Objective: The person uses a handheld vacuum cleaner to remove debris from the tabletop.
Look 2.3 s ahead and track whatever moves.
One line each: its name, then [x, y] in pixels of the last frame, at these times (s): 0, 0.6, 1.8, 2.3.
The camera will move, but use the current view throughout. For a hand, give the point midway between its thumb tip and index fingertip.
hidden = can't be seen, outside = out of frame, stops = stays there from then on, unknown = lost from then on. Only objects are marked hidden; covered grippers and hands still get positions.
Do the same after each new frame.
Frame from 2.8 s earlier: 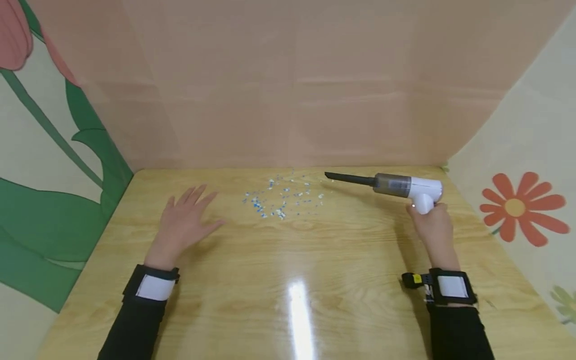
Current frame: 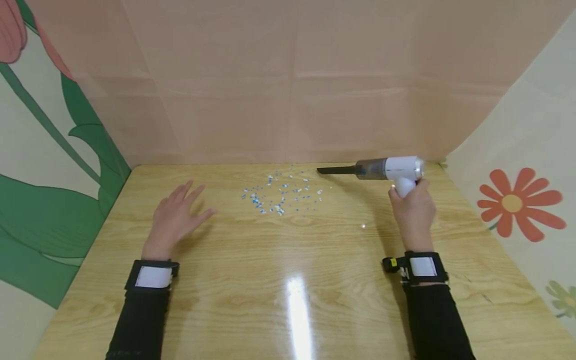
white handheld vacuum cleaner: [382, 169] [366, 165] [338, 159] [327, 162]
left hand: [222, 198] [206, 199] unknown
right hand: [422, 184] [406, 179] [377, 171] [366, 173]

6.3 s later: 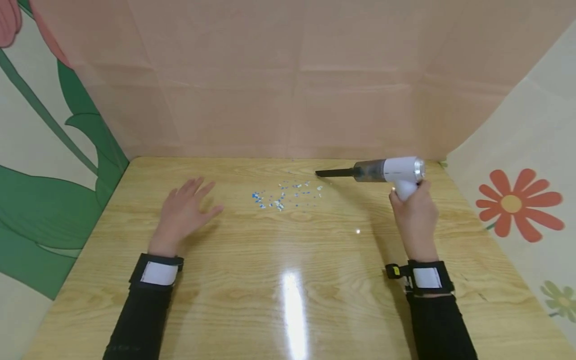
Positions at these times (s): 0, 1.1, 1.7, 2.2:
white handheld vacuum cleaner: [379, 170] [385, 176] [367, 172] [353, 171]
left hand: [233, 195] [229, 201] [202, 200] [184, 202]
right hand: [423, 186] [428, 193] [410, 187] [396, 185]

